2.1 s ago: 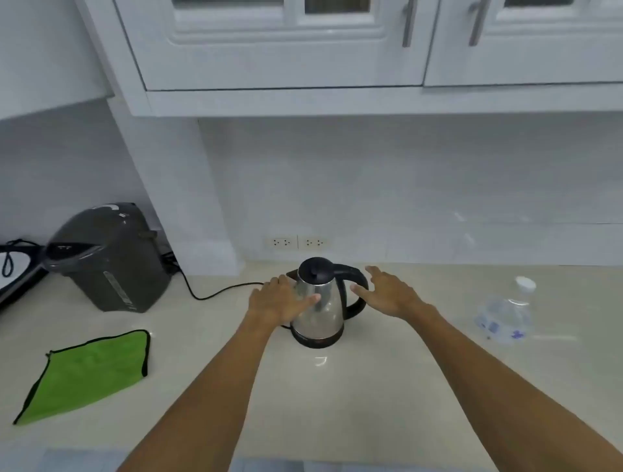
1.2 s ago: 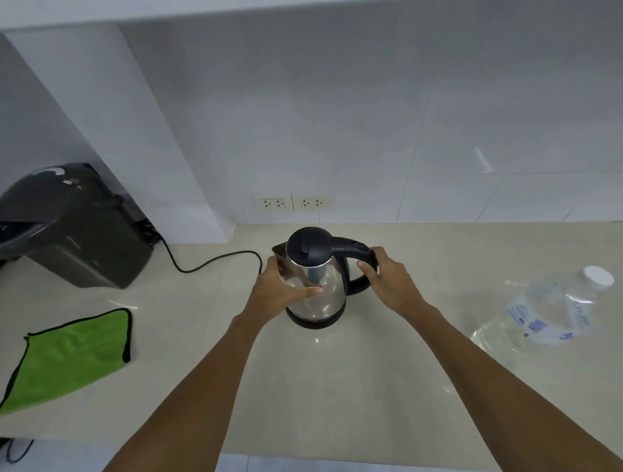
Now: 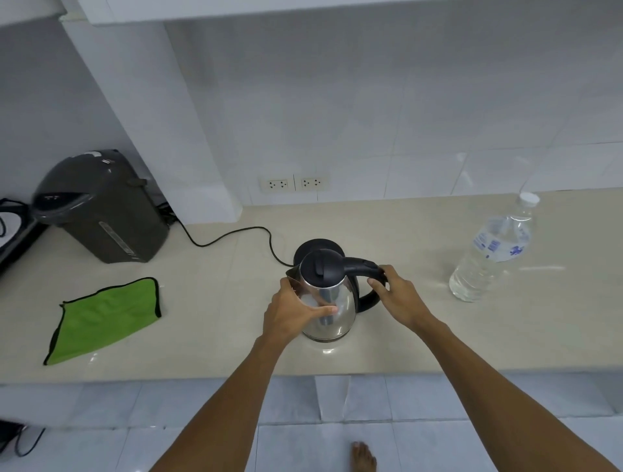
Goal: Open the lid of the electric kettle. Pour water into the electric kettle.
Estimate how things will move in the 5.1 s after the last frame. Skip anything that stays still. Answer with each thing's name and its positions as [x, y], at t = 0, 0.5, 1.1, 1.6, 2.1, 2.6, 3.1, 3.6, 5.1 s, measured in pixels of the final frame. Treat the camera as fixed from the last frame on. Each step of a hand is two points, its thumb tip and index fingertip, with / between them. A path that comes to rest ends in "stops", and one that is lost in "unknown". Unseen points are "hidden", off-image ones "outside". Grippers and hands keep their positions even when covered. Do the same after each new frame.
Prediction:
left hand: [339, 309]/[300, 284] [339, 310]/[298, 284] [335, 310]/[296, 286] [336, 310]/[297, 285] [336, 311]/[298, 284] [336, 312]/[300, 286] [327, 281]/[286, 248] [419, 276]/[380, 223] [519, 253]/[477, 220]
right hand: [372, 278]/[375, 273] [339, 244]/[348, 234] [314, 258]/[324, 245] [321, 252]/[325, 252] [358, 236]/[344, 230] [383, 258]/[375, 253] [414, 249]/[409, 249] [439, 275]/[451, 240] [515, 191]/[555, 204]

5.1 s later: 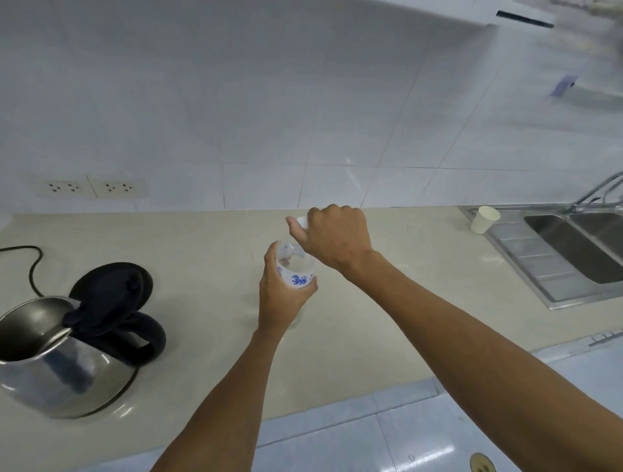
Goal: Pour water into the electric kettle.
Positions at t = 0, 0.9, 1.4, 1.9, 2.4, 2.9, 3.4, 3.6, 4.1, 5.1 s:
clear plastic water bottle: [295, 275] [277, 311] [163, 360] outside outside outside outside outside outside outside
white bottle cap: [303, 223] [241, 210] [149, 191] outside outside [19, 327] [23, 335] [27, 333] [34, 332] [35, 331]
left hand: [318, 282]/[281, 245] [308, 312]/[282, 248] [203, 353]/[170, 257] outside outside outside outside outside outside outside
right hand: [299, 219]/[329, 237] [297, 207]/[330, 232] [150, 178]/[155, 179] outside outside [42, 317]/[24, 306] [48, 325]/[30, 316] [49, 325]/[34, 316] [52, 322]/[39, 314] [54, 321]/[40, 313]

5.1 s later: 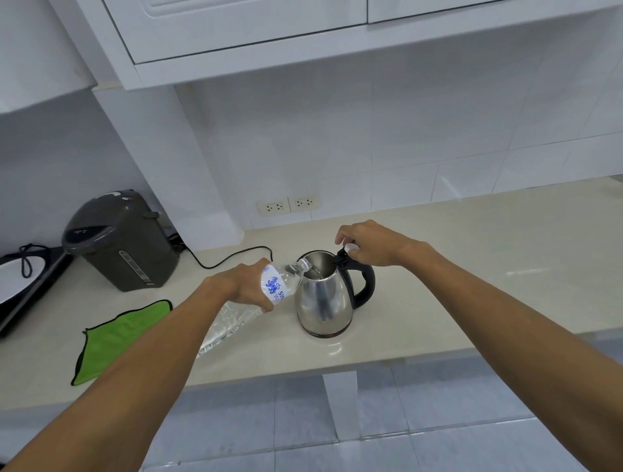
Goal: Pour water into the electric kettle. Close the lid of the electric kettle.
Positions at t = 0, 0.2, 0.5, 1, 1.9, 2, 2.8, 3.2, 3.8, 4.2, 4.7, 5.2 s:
clear plastic water bottle: [251, 300] [251, 299] [251, 299] [252, 299] [267, 307] [271, 306] [269, 311] [267, 315] [286, 321] [308, 333] [416, 311] [472, 257]
white bottle cap: [350, 247] [350, 248] [348, 247] [349, 248] [313, 236] [309, 240] [307, 242] [303, 247] [322, 264] [336, 272] [437, 245] [491, 205]
left hand: [268, 310]/[269, 270] [268, 310]/[269, 270] [268, 309]/[270, 267] [269, 310]/[269, 271] [294, 304]/[282, 259] [296, 305]/[283, 259] [296, 313]/[283, 262] [291, 317]/[278, 266] [307, 330]/[295, 277] [336, 338]/[312, 284] [441, 317]/[415, 269] [498, 260]/[468, 231]
right hand: [353, 245]/[341, 244] [353, 246]/[340, 244] [352, 245]/[339, 243] [352, 246]/[339, 245] [318, 245]/[312, 233] [318, 249]/[310, 236] [309, 246]/[310, 245] [302, 249]/[305, 249] [323, 257]/[328, 267] [322, 262]/[344, 280] [424, 274]/[432, 254] [485, 227]/[488, 206]

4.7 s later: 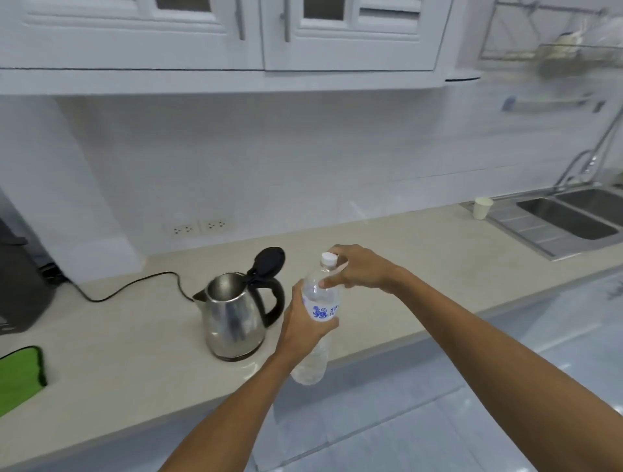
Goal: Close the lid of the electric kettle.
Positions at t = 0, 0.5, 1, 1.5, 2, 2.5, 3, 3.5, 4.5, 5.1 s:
clear plastic water bottle: [317, 319] [361, 271] [355, 251] stops
white bottle cap: [329, 259] [371, 226] [363, 211] stops
left hand: [337, 321]/[315, 281] [381, 270]/[359, 246] [374, 247]/[351, 230] [373, 249]/[346, 235] [366, 256]/[340, 235] [339, 305]/[313, 280] [247, 315]/[216, 278] [222, 314]/[206, 285] stops
right hand: [319, 284]/[326, 267] [368, 243]/[370, 226] [364, 225]/[364, 211] [360, 224]/[361, 212] [364, 228]/[371, 211] [329, 285]/[340, 259] [272, 297]/[292, 256] [246, 276]/[233, 239] [216, 302]/[217, 267] [213, 300]/[217, 267]

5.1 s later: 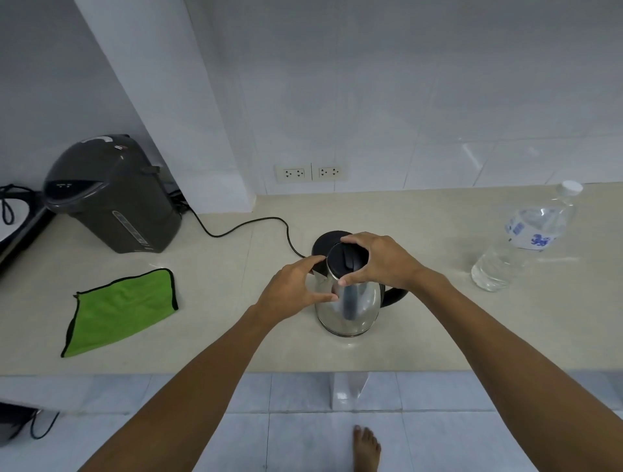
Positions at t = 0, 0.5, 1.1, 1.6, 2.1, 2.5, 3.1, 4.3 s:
steel electric kettle with black lid and handle: [349, 294] [349, 294] [350, 291] [351, 288] [346, 237] [343, 228] [340, 233] [340, 234]
left hand: [340, 297]/[323, 254] [340, 298]/[323, 257] [352, 314]/[330, 280] [352, 308]/[330, 273] [346, 250]/[326, 220] [344, 231]/[324, 202] [339, 236]/[319, 205] [339, 234]/[317, 207]
right hand: [339, 282]/[342, 238] [342, 286]/[345, 238] [394, 291]/[404, 265] [407, 275]/[407, 261] [400, 220]/[400, 207] [391, 206]/[392, 197] [385, 212]/[386, 206] [387, 193]/[387, 205]

